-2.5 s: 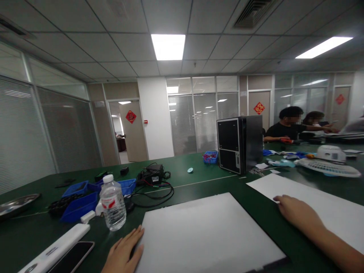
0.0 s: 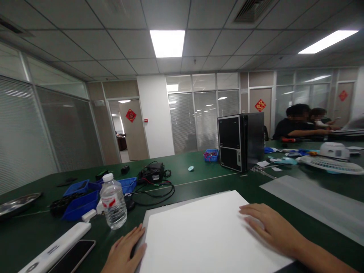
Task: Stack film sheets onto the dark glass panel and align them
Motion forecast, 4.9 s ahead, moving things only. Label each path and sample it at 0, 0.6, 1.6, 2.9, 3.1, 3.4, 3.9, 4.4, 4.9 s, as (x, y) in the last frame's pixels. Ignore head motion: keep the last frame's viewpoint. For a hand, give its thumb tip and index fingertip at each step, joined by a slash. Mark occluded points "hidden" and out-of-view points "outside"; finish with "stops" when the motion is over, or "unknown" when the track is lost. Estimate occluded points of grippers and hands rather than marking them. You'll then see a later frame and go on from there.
opaque white sheet: (209, 235) (201, 232) (208, 234) stops
translucent film sheet: (318, 205) (318, 205) (322, 206) (228, 230) (218, 232) (213, 233) (210, 234) stops
right hand: (247, 221)/(239, 213) (247, 234)/(237, 219) (281, 199)/(281, 205) (257, 212)/(258, 210) (249, 217)/(250, 214) (246, 219)/(245, 215) (243, 224)/(242, 221) (244, 227)/(240, 222) (249, 214)/(244, 203)

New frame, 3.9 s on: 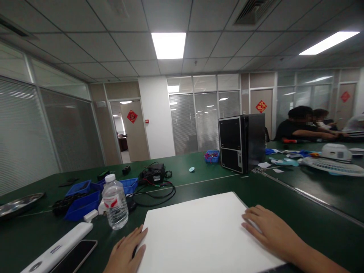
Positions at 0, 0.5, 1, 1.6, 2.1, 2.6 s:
opaque white sheet: (209, 235) (209, 235) (209, 235) (209, 223) (206, 223) (201, 218)
translucent film sheet: (210, 235) (209, 235) (209, 234) (209, 223) (206, 223) (201, 218)
right hand: (244, 225)/(243, 223) (245, 229)/(240, 223) (250, 215)/(245, 205) (256, 212)/(250, 198) (262, 204)/(257, 203) (269, 213)/(265, 203)

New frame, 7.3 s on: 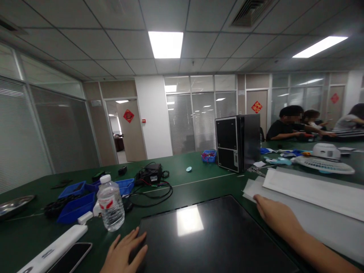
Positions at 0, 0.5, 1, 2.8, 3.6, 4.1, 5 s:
translucent film sheet: (304, 215) (235, 238) hidden (209, 244) hidden hidden hidden
translucent film sheet: (310, 210) (310, 210) (310, 210) (214, 233) (210, 240) stops
left hand: (145, 247)/(146, 234) (145, 248)/(146, 231) (145, 254)/(147, 233) (141, 253)/(146, 234) (142, 254)/(149, 237) (140, 255)/(146, 236) (139, 256)/(147, 238)
right hand: (259, 207)/(253, 204) (242, 227)/(236, 217) unknown

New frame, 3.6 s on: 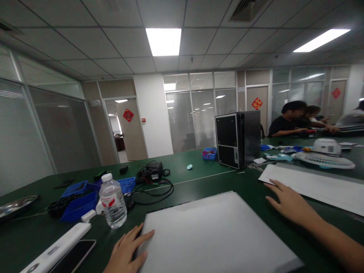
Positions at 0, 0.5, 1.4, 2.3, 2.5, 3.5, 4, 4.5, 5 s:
opaque white sheet: (316, 187) (316, 187) (316, 187) (316, 187) (316, 187) (319, 195) (284, 213) (235, 225) (216, 228)
translucent film sheet: (316, 185) (316, 185) hidden (227, 228) (217, 229) (208, 235) (208, 235) (208, 235) hidden
right hand: (269, 198)/(267, 185) (292, 194)/(301, 189) unknown

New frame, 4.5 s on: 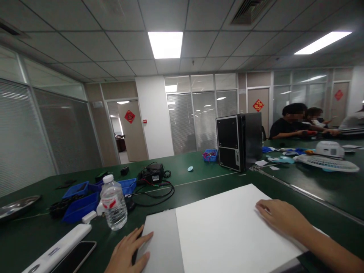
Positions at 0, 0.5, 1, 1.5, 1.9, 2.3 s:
opaque white sheet: (236, 229) (217, 232) (210, 235) (211, 234) (213, 224) (210, 222)
left hand: (144, 253)/(150, 235) (145, 250)/(149, 232) (142, 247)/(148, 232) (143, 248)/(149, 230) (143, 245)/(148, 228) (136, 249)/(145, 227)
right hand: (258, 207)/(259, 211) (253, 211)/(250, 211) (247, 215)/(244, 217) (251, 207)/(245, 205) (252, 210)/(246, 196) (255, 206)/(253, 203)

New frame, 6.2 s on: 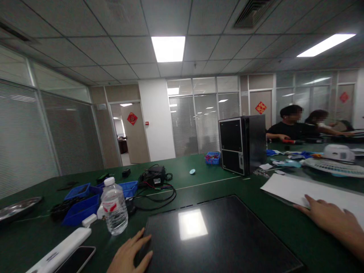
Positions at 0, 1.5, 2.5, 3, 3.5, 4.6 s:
opaque white sheet: (318, 199) (213, 237) (216, 241) stops
translucent film sheet: hidden (336, 203) (336, 203) (343, 205) (279, 232) (232, 243)
right hand: (299, 202)/(306, 199) (252, 231)/(245, 227) unknown

